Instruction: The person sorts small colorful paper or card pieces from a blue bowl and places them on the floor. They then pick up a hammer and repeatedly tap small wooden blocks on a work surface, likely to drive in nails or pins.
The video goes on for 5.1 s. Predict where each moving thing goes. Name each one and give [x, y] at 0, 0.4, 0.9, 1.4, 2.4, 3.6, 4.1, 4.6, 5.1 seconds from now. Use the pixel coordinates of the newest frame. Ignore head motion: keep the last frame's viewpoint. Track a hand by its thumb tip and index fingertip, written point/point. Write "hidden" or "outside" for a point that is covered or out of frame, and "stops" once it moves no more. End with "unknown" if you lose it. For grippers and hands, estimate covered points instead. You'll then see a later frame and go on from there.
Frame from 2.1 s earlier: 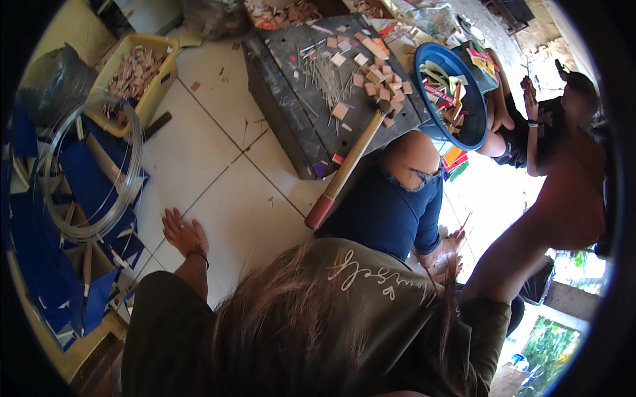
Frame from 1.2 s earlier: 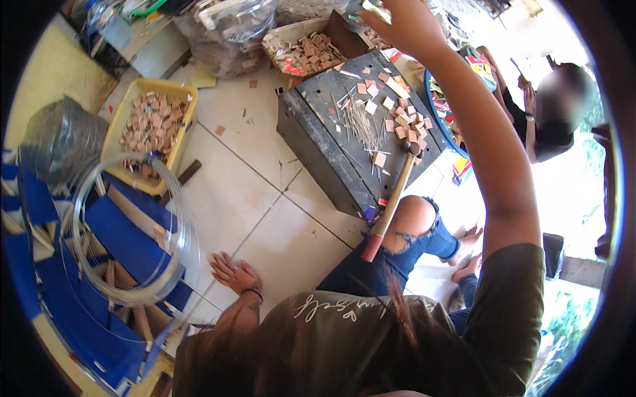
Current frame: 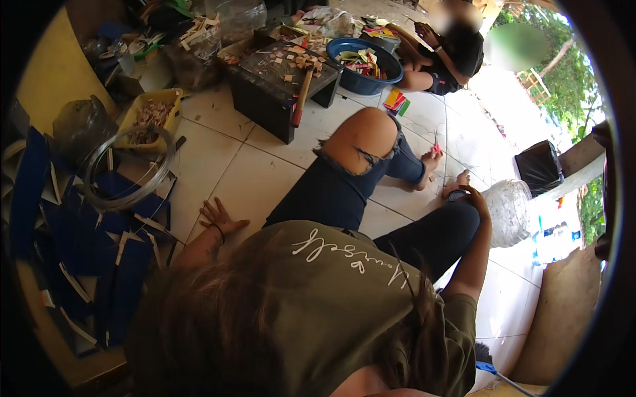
dark box-shaped work block: [281, 87] [281, 87] [281, 87] [279, 86] [320, 94] [313, 96] stops
left hand: [248, 224]/[215, 198] [245, 219]/[217, 192] [220, 211]/[216, 200] [228, 77]/[221, 82] [293, 155]/[292, 133] [322, 207]/[328, 188] [333, 248]/[347, 232] [316, 275]/[325, 270] [315, 221]/[314, 219]
right hand: [468, 187]/[460, 188] [471, 176]/[460, 179] [450, 159]/[435, 156] [336, 100]/[325, 109] [324, 186]/[324, 183] [359, 139]/[364, 132] [363, 164]/[377, 157] [326, 161]/[345, 150] [299, 158]/[300, 149]

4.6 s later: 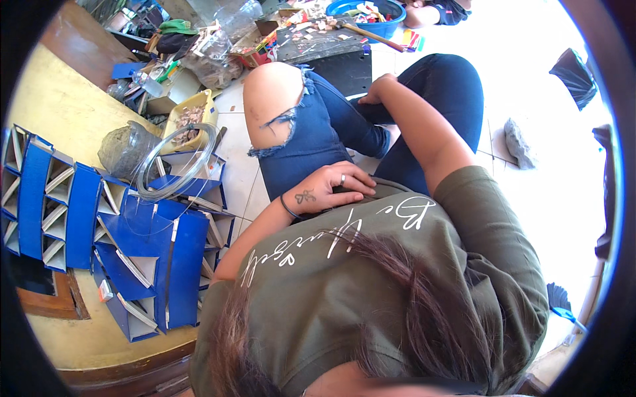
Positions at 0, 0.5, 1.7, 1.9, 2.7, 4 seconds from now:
small square wooden piece: hidden hidden [321, 33] [315, 24] [322, 56] [323, 56]
thin metal pin: hidden hidden hidden hidden [326, 33] [324, 46]
left hand: [362, 200]/[372, 194] [356, 155]/[355, 154] [322, 33]/[317, 31] [318, 25]/[314, 25] [322, 58]/[319, 56] [324, 58]/[320, 56]
right hand: [357, 104]/[374, 92] [331, 108]/[330, 102] [320, 53]/[320, 50] [319, 54]/[321, 52] [330, 37]/[329, 37] [326, 46]/[328, 44]

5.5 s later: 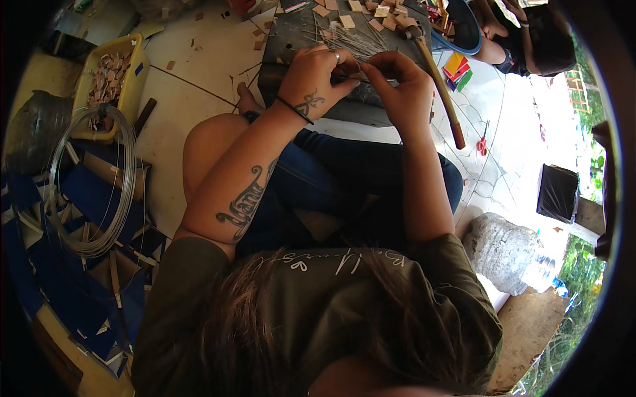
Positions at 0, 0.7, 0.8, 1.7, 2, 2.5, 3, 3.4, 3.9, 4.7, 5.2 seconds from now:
wooden-handled hammer with red grip: [439, 85] [439, 85] [439, 85] [436, 80] [437, 95] [433, 116] [425, 111] [422, 115] [420, 121] [427, 87] [430, 77]
thin metal pin: [360, 68] [360, 73] [360, 73] [374, 80] [376, 80] [375, 80] [373, 80] [373, 80] [371, 78] hidden hidden
left hand: [357, 81]/[355, 69] [357, 83]/[354, 72] [357, 83]/[354, 72] [359, 73]/[353, 74] [357, 71]/[351, 73] [360, 71]/[353, 74] [361, 73]/[354, 75] [360, 73]/[353, 75] [358, 73]/[351, 74] [262, 23]/[261, 23] [148, 33]/[154, 35]
right hand: [367, 68]/[371, 62] [369, 69]/[373, 64] [369, 70]/[373, 65] [438, 108]/[451, 90] [439, 127]/[441, 109] [442, 172]/[451, 134] [442, 167]/[448, 131] [440, 164]/[444, 128] [435, 165]/[437, 130] [429, 110]/[439, 88] [400, 87]/[405, 69]

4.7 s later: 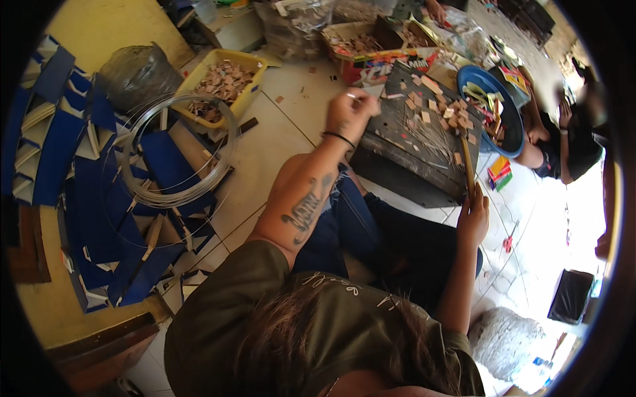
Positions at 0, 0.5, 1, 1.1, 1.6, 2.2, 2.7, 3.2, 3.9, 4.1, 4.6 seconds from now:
small square wooden piece: hidden hidden hidden hidden hidden [425, 116] [424, 160] [427, 164] [426, 158] [428, 164] [427, 166]
thin metal pin: hidden hidden hidden hidden hidden [465, 145] [435, 164] [434, 165] [444, 155] [441, 161] [435, 164]
left hand: [370, 99]/[369, 99] [280, 65]/[279, 68] [440, 113]/[439, 100] [445, 114]/[444, 102] [455, 114]/[458, 109] [423, 126]/[427, 116] [422, 164]/[423, 158] [423, 167]/[423, 160] [427, 166]/[431, 160] [423, 167]/[427, 161] [425, 171]/[425, 165]
right hand: [468, 198]/[479, 181] [450, 174]/[457, 161] [442, 146]/[445, 145] [443, 147]/[447, 145] [447, 161]/[452, 160] [468, 156]/[467, 152] [443, 165]/[444, 162] [439, 163]/[442, 160] [449, 160]/[453, 159] [446, 162]/[450, 158] [441, 164]/[445, 162]

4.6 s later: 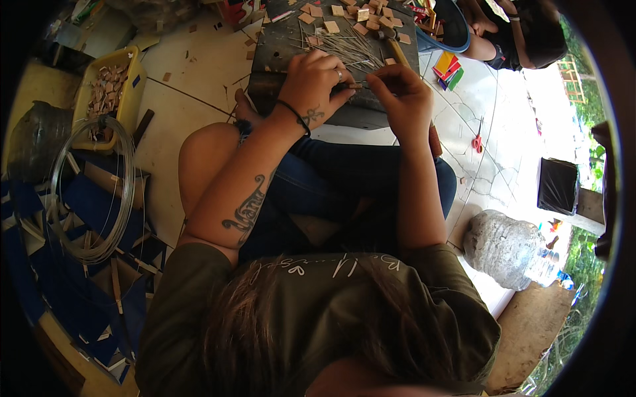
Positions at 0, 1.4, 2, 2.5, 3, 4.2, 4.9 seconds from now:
wooden-handled hammer with red grip: [407, 74] [407, 74] [415, 88] [417, 123] [418, 128] [415, 124] [415, 94]
left hand: [352, 93]/[348, 85] [350, 90]/[348, 85] [362, 84]/[357, 83] [359, 82]/[355, 82] [358, 83]/[355, 82] [359, 83]/[356, 81] [114, 78]/[113, 70]
right hand: [370, 80]/[375, 75] [365, 82]/[371, 79] [416, 100]/[435, 83] [430, 183]/[433, 148] [434, 182]/[437, 146] [431, 173]/[430, 140] [358, 69]/[368, 56]

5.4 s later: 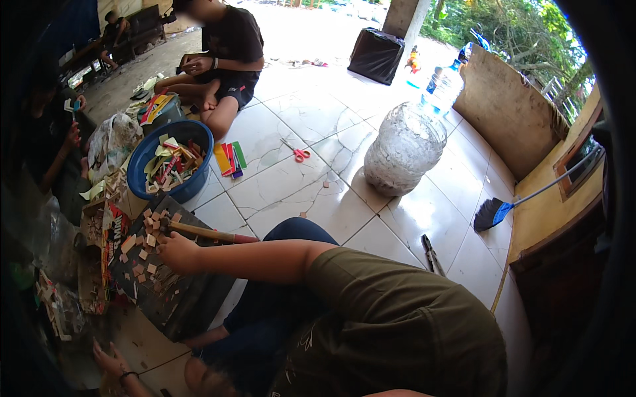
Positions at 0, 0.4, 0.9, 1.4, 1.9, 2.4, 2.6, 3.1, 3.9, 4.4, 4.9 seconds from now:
small square wooden piece: hidden hidden hidden hidden [165, 236] [189, 277] [192, 275] [180, 279] [191, 279] stops
thin metal pin: hidden hidden [185, 221] [186, 226] [188, 225] [178, 254] [182, 265] [180, 254] [182, 265] [185, 271] [185, 276]
left hand: [107, 344]/[92, 337] [137, 280]/[122, 266] [158, 228]/[152, 219] [163, 242]/[160, 231] [177, 241]/[168, 239] [194, 280]/[187, 278] [196, 279]/[191, 277] [184, 280]/[178, 277] [194, 281]/[188, 280] stops
right hand: [174, 263]/[169, 257] [181, 265]/[179, 259] [192, 227]/[189, 224] [188, 227]/[183, 224] [191, 221]/[188, 219] [184, 257]/[186, 252] [184, 264]/[186, 259] [184, 254]/[183, 250] [185, 263]/[186, 258] [187, 268]/[187, 262] [186, 272]/[185, 267]

